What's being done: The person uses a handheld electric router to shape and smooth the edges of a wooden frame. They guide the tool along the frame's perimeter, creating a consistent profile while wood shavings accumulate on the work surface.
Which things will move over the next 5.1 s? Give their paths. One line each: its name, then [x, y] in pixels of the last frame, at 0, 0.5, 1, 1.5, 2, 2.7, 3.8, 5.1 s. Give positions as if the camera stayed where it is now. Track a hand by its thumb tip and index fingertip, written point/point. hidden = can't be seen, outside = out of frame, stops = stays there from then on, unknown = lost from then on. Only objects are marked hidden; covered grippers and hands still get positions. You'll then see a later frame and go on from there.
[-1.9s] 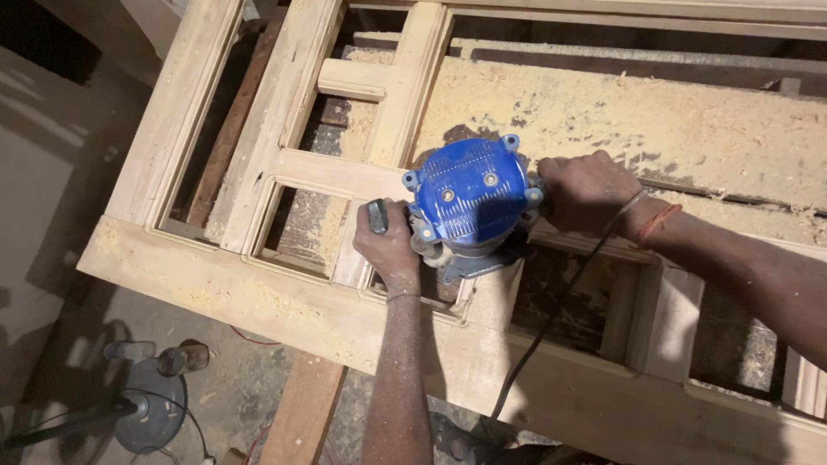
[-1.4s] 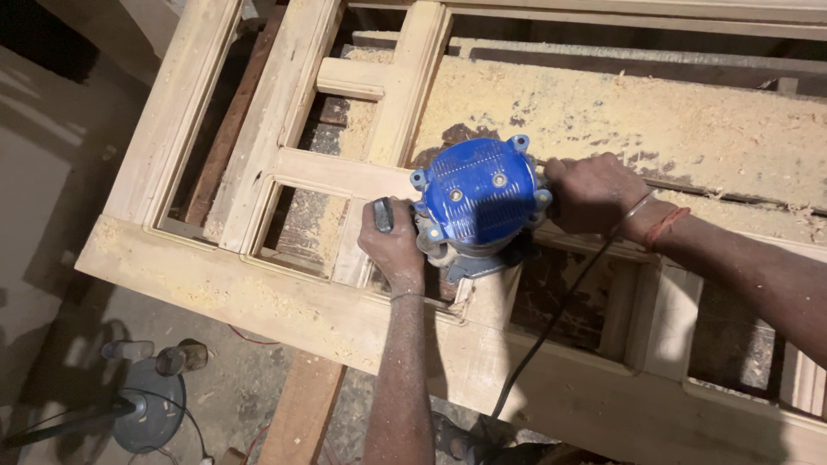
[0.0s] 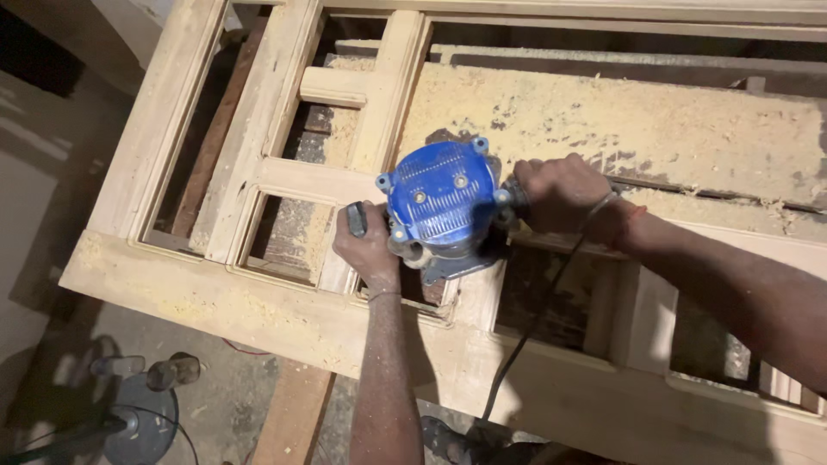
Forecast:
blue and black electric router: [442, 209] [452, 215] [452, 219] [446, 227] [442, 237] [436, 257] [428, 288] [442, 227]
left hand: [368, 203]/[372, 210] [376, 206]/[380, 213] [377, 209]/[380, 217] [374, 216]/[378, 227] [373, 227]/[374, 237] [367, 249]/[373, 259] [361, 283]/[366, 289] [370, 228]/[375, 237]
right hand: [517, 192]/[536, 188] [526, 193]/[546, 191] [530, 187]/[543, 190] [512, 208]/[546, 202] [510, 219]/[543, 210] [514, 247]/[530, 226] [513, 269]/[515, 243] [513, 208]/[531, 193]

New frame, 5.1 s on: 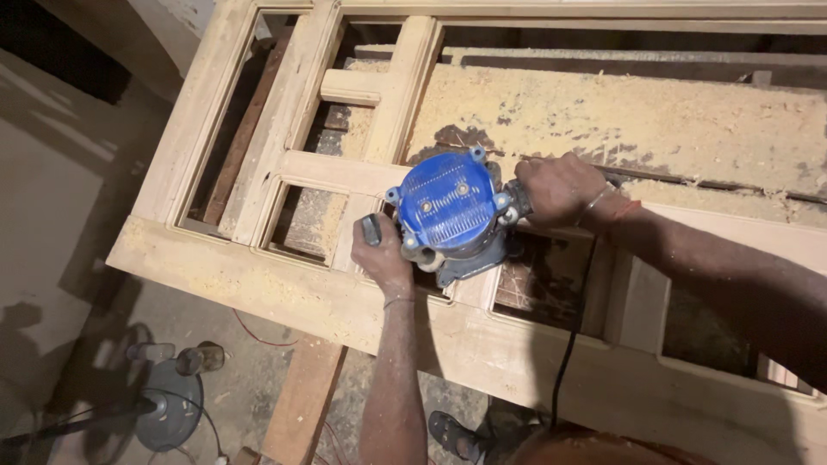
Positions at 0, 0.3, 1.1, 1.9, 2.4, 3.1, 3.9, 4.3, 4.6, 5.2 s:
blue and black electric router: [450, 216] [441, 241] [428, 295] [396, 305] [365, 285] [339, 288] [296, 306] [275, 317] [271, 320] [296, 309]
left hand: [381, 215]/[387, 224] [374, 238]/[382, 247] [363, 285]/[362, 285] [338, 295]/[337, 298] [315, 283]/[310, 284] [299, 283]/[286, 282] [279, 300]/[269, 300] [275, 310]/[265, 310] [271, 308]/[263, 307] [281, 302]/[274, 301]
right hand: [518, 198]/[536, 184] [503, 237]/[528, 212] [526, 273]/[516, 246] [487, 271]/[487, 254] [457, 263]/[456, 240] [441, 250]/[436, 238] [404, 260]/[405, 248] [375, 276]/[383, 261] [373, 277]/[379, 259] [402, 257]/[403, 245]

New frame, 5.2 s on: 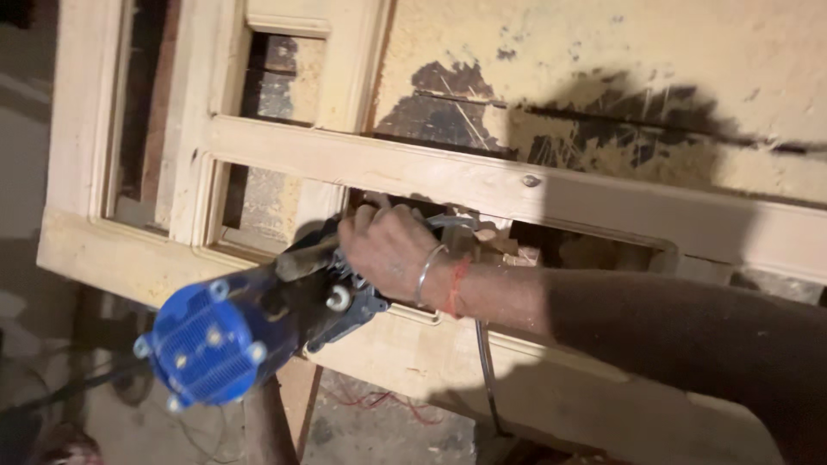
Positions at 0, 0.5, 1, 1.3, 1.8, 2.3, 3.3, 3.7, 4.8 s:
blue and black electric router: [253, 320] [319, 273] [370, 237] [524, 225] [582, 213] [551, 266] [532, 334] [535, 342] [536, 334]
left hand: [238, 305]/[231, 301] [263, 286]/[256, 283] [273, 247]/[283, 256] [400, 239]/[405, 244] [462, 243]/[458, 243] [454, 279]/[447, 279] [423, 389]/[438, 388] [416, 408]/[429, 404] [420, 396]/[431, 394]
right hand: [378, 246]/[377, 231] [421, 219]/[412, 195] [509, 211]/[494, 143] [651, 220]/[639, 152] [689, 196]/[659, 131] [667, 181]/[641, 152] [630, 280]/[630, 268] [630, 298]/[634, 283] [631, 281]/[635, 271]

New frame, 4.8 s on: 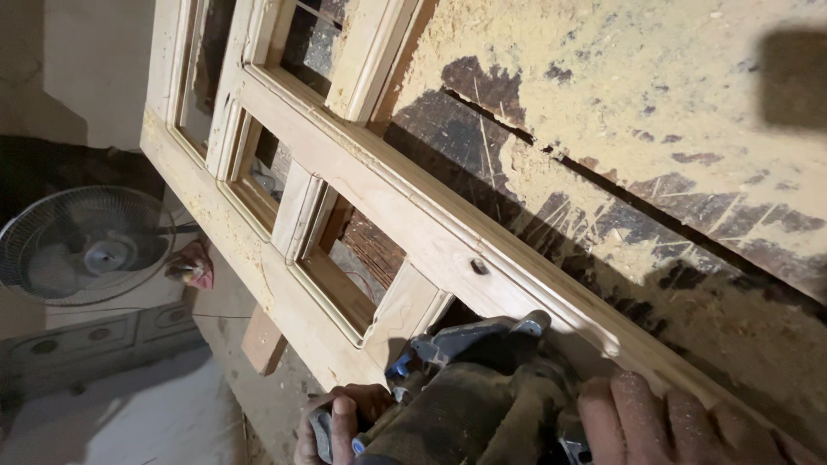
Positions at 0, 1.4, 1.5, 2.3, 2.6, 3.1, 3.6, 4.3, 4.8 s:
blue and black electric router: [472, 403] [434, 413] [443, 394] [574, 300] [552, 298] [523, 272] [555, 245] [575, 227] [593, 207]
left hand: [340, 398]/[354, 399] [377, 361]/[379, 357] [384, 360]/[383, 354] [404, 310]/[405, 303] [397, 319]/[403, 319] [378, 306]/[384, 307] [385, 295]/[390, 295] [397, 279]/[398, 275] [411, 263]/[412, 262]
right hand: [614, 408]/[628, 399] [652, 363]/[639, 327] [667, 351]/[653, 315] [712, 323]/[731, 263] [695, 304]/[702, 243] [658, 273]/[699, 231] [689, 229]/[708, 183] [701, 214]/[717, 154] [760, 200]/[715, 136]

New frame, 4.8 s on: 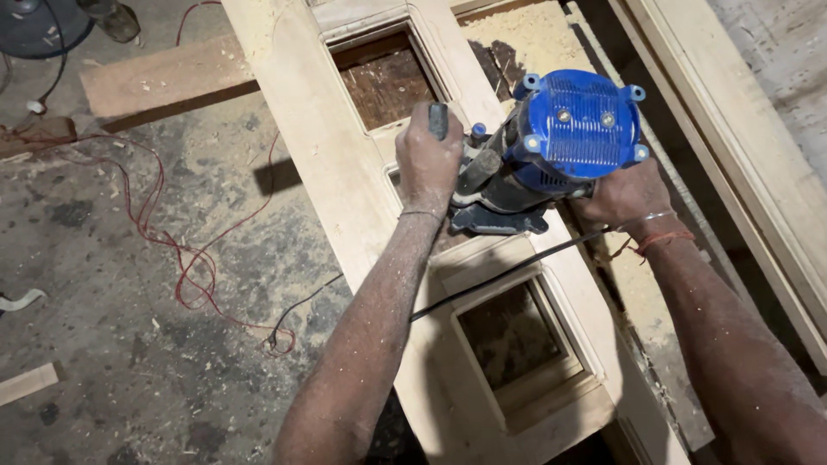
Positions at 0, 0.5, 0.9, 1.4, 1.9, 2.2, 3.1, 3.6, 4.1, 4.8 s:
blue and black electric router: [548, 150] [548, 150] [545, 151] [550, 150] [553, 153] [557, 156] [562, 159] [569, 158] [572, 159] [581, 163]
left hand: [451, 114]/[441, 118] [454, 113]/[445, 117] [458, 110]/[444, 115] [460, 109]/[450, 114] [467, 111]/[456, 114] [469, 114]/[461, 117] [478, 112]/[470, 117] [485, 108]/[473, 110] [490, 111]/[479, 109] [497, 112]/[481, 114]
right hand: [580, 193]/[582, 160] [569, 192]/[586, 174] [586, 194]/[586, 167] [580, 196]/[588, 175] [589, 201]/[597, 188] [587, 202]/[595, 189] [603, 210]/[603, 193] [597, 211]/[604, 190] [586, 212]/[604, 196] [591, 212]/[600, 180]

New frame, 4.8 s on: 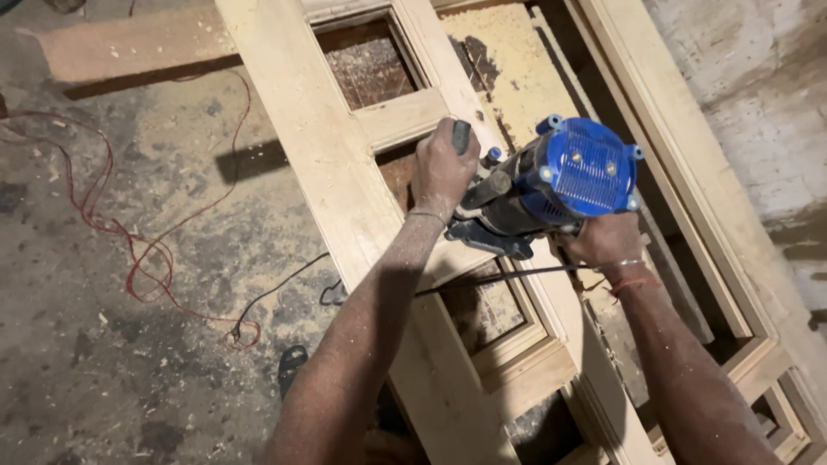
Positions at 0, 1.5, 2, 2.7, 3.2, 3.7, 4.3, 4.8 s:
blue and black electric router: [550, 185] [536, 188] [533, 190] [523, 198] [542, 195] [543, 190] [525, 197] [518, 199]
left hand: [474, 131]/[459, 131] [470, 129]/[457, 128] [464, 134]/[452, 132] [449, 146]/[435, 147] [464, 141]/[451, 141] [469, 136]/[456, 131] [452, 142]/[439, 140] [446, 145]/[433, 143]
right hand: [557, 229]/[566, 200] [544, 235]/[573, 220] [546, 235]/[572, 228] [536, 243]/[560, 235] [544, 236]/[563, 213] [550, 236]/[571, 221] [539, 240]/[564, 233] [534, 243]/[560, 237]

